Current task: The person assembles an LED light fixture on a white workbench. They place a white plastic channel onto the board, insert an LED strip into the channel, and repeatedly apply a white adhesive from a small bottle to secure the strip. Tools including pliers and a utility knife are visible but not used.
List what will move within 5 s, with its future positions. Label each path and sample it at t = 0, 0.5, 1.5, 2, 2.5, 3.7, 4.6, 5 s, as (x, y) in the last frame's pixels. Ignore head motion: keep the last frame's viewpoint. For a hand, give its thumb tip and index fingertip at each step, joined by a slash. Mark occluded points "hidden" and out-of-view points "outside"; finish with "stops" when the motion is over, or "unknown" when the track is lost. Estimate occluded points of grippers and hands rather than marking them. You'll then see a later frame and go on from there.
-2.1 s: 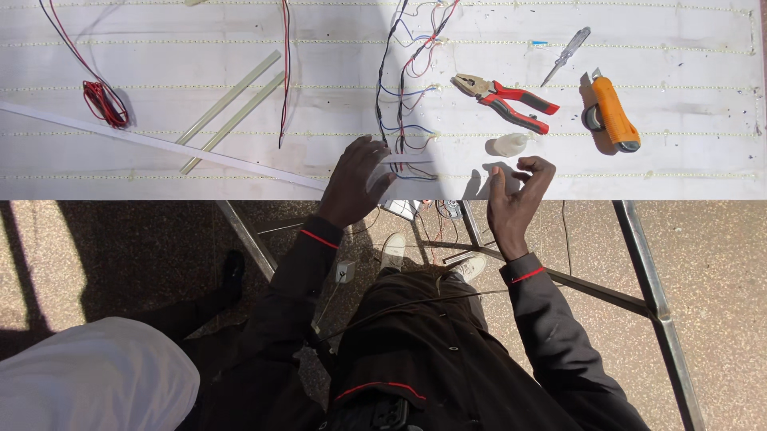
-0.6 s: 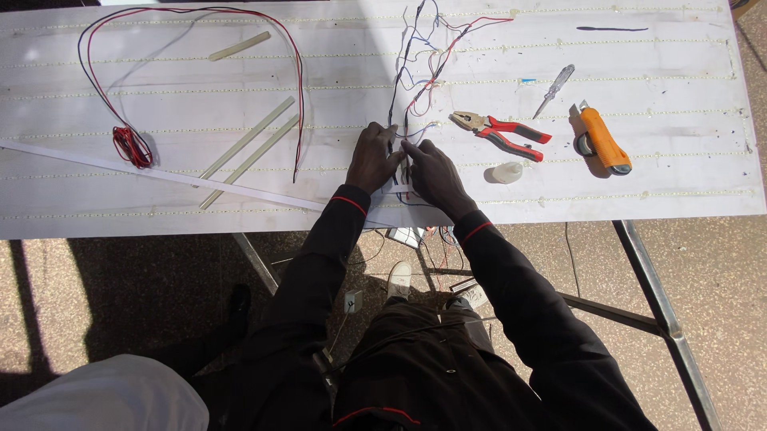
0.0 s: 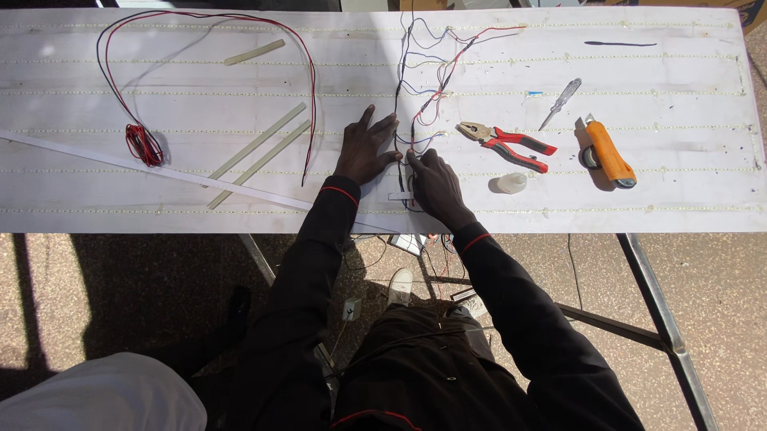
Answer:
black, red and blue wiring harness: (419, 90) (420, 78) stops
left hand: (415, 155)/(405, 121) (411, 156)/(401, 112) (414, 158)/(409, 129) (414, 157)/(411, 126) (407, 159)/(408, 123) (413, 160)/(418, 116) (413, 160)/(420, 130) (413, 161)/(420, 130)
right hand: (417, 181)/(407, 158) (413, 169)/(398, 137) (427, 151)/(417, 132) (416, 170)/(398, 141) (409, 167)/(399, 142) (418, 153)/(409, 132) (429, 151)/(420, 131) (436, 181)/(424, 166)

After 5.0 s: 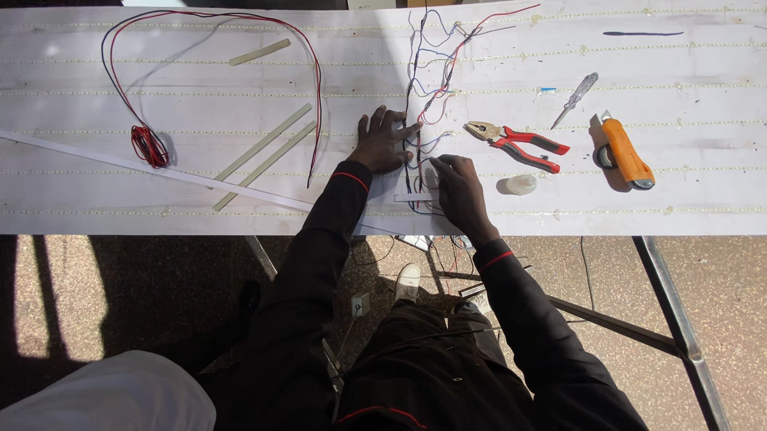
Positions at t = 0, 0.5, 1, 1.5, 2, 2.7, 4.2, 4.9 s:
long white plastic strip: (180, 176) (180, 176) (152, 175) (174, 171) (158, 177) stops
short white plastic strip: hidden hidden hidden (388, 192) (367, 172) (409, 154) stops
left hand: (419, 160)/(427, 128) (420, 155)/(425, 125) (337, 225)/(344, 217) (385, 190)/(384, 188) (376, 173)/(378, 173) (402, 161)/(403, 153) (406, 160)/(423, 151) (417, 161)/(420, 152)
right hand: (443, 181)/(430, 165) (439, 182)/(432, 163) (370, 233)/(370, 221) (403, 216)/(401, 206) (435, 174)/(425, 155) (427, 160)/(421, 153) (450, 174)/(435, 150) (511, 190)/(520, 167)

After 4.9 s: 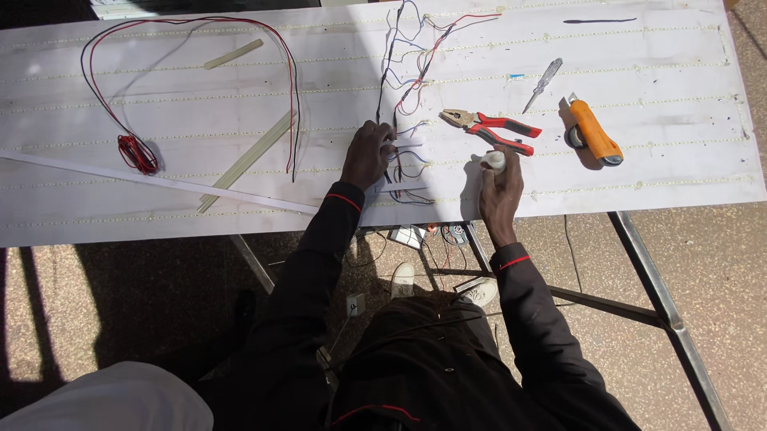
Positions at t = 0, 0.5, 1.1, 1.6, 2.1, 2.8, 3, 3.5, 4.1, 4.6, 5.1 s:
small translucent glue bottle: (494, 160) (442, 151) (437, 151) (434, 147) (385, 155) (375, 161) (395, 157) (507, 156) (487, 165) stops
short white plastic strip: (393, 142) (391, 122) (373, 118) (359, 109) (358, 109) (368, 113) (360, 110) (397, 130) (402, 143) stops
left hand: (397, 150)/(399, 140) (384, 128)/(385, 121) (365, 128)/(363, 122) (359, 118)/(357, 112) (359, 121)/(358, 115) (368, 124)/(367, 118) (359, 124)/(358, 118) (384, 143)/(388, 134) (393, 153)/(401, 144) stops
right hand: (490, 172)/(497, 149) (435, 159)/(445, 146) (432, 162)/(440, 147) (426, 153)/(436, 142) (376, 159)/(383, 145) (367, 165)/(370, 152) (388, 160)/(396, 149) (498, 161)/(508, 146) (443, 183)/(437, 169) (443, 168)/(431, 154) (431, 159)/(419, 143)

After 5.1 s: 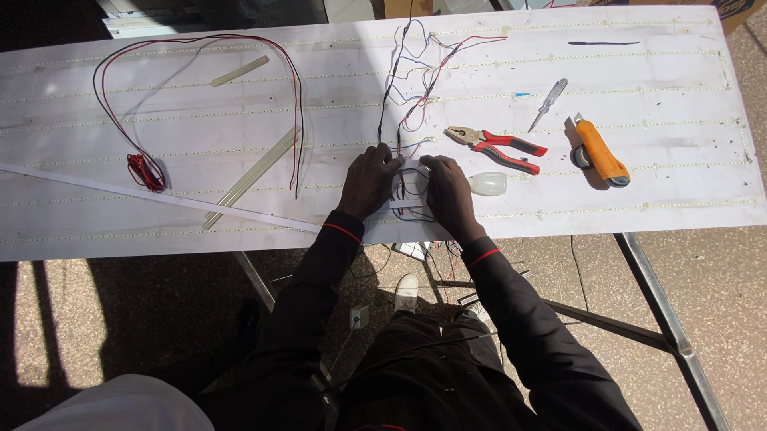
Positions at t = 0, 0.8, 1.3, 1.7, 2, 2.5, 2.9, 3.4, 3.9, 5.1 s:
left hand: (396, 175)/(402, 169) (386, 170)/(390, 154) (394, 204)/(392, 177) (422, 241)/(393, 174) (421, 231)/(394, 166) (419, 225)/(394, 161) (400, 263)/(403, 181) (399, 259)/(408, 179) (405, 190)/(416, 160) (384, 188)/(395, 165)
right hand: (432, 179)/(421, 162) (428, 184)/(418, 173) (418, 193)/(405, 175) (414, 192)/(403, 173) (414, 193)/(403, 174) (416, 194)/(406, 170) (399, 216)/(408, 172) (399, 229)/(412, 169) (429, 183)/(423, 168) (428, 187)/(411, 156)

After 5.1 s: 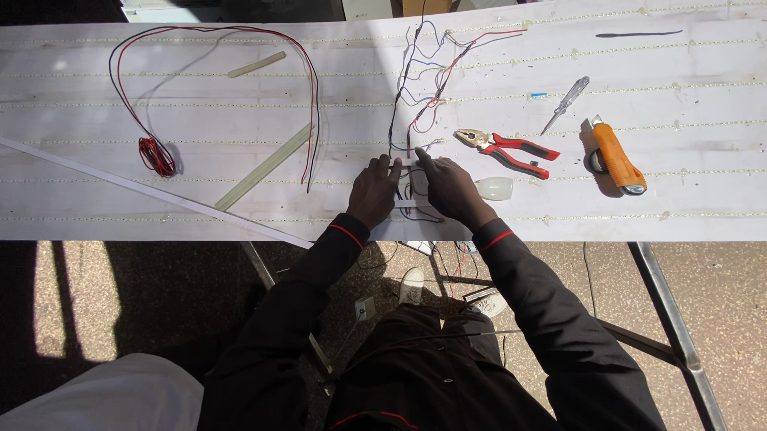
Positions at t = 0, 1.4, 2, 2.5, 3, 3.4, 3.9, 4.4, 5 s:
small translucent glue bottle: (495, 188) (495, 188) (483, 190) (490, 187) (552, 164) (563, 167) stops
left hand: (390, 186)/(402, 163) (417, 178)/(425, 164) (422, 178)/(423, 170) (413, 181)/(423, 170) (408, 186)/(420, 169) (407, 187)/(420, 169) (411, 188)/(421, 166) (405, 187)/(408, 155) (388, 175)/(396, 137)
right hand: (435, 186)/(419, 154) (437, 180)/(421, 141) (479, 204)/(473, 179) (478, 198)/(483, 180) (549, 167)/(570, 147) (549, 181)/(580, 151) (406, 211)/(425, 160) (401, 249)/(415, 172) (403, 208)/(406, 159)

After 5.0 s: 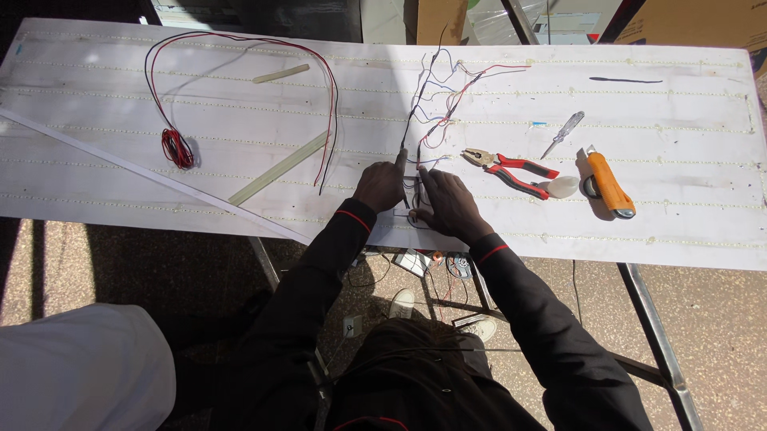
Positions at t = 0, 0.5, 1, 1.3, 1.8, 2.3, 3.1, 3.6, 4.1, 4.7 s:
left hand: (401, 184)/(411, 150) (373, 190)/(387, 153) (380, 193)/(396, 145) (394, 182)/(400, 151) (406, 189)/(416, 165) (387, 191)/(402, 162) (397, 176)/(409, 163) (402, 179)/(413, 168) (403, 182)/(407, 171) (420, 186)/(441, 159)
right hand: (411, 218)/(418, 171) (400, 206)/(394, 174) (411, 197)/(395, 180) (416, 200)/(399, 177) (542, 200)/(580, 193) (549, 187)/(564, 183) stops

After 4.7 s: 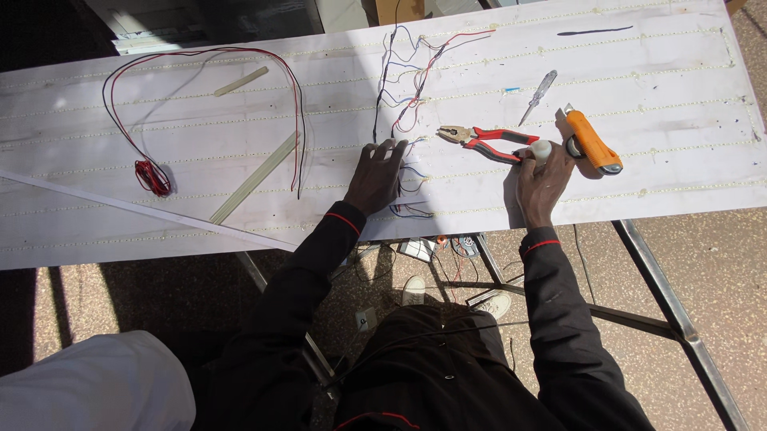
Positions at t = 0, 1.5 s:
left hand: (395, 174)/(412, 143) (414, 235)/(418, 218)
right hand: (531, 154)/(540, 146) (426, 175)/(407, 152)

